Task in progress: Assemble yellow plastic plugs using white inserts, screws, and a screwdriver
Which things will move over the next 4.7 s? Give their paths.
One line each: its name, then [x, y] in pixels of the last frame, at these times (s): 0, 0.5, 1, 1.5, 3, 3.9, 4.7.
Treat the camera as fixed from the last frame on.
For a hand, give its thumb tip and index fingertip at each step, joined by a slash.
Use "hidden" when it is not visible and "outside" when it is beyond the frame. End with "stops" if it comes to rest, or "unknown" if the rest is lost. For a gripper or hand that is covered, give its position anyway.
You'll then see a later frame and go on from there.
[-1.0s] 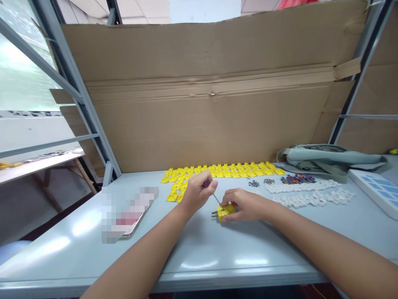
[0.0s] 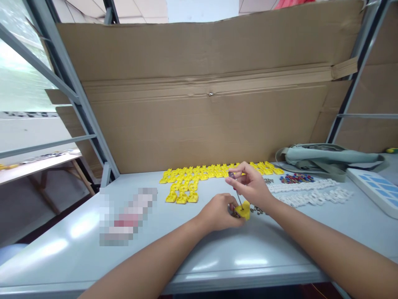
purple-handled screwdriver: [236, 187] [238, 184] [235, 183] [240, 172] [235, 184] [237, 184] [235, 194]
yellow plug body with metal prongs: [243, 212] [237, 214] [236, 213] [234, 212] [229, 205] stops
yellow plug cover: [243, 208] [237, 210] [236, 209] [234, 208] [227, 185] [228, 184] [228, 201]
left hand: [242, 221]/[238, 215] [233, 223]/[234, 215] [230, 222]/[232, 215] [227, 221]/[230, 211] [229, 192]/[229, 191] [228, 190]/[228, 190] [225, 214]/[226, 197]
right hand: [228, 180]/[231, 176] [236, 176]/[237, 178] [236, 176]/[232, 179] [238, 173]/[231, 176] [228, 194]/[228, 184] [229, 192]/[230, 184] [231, 210]/[227, 200]

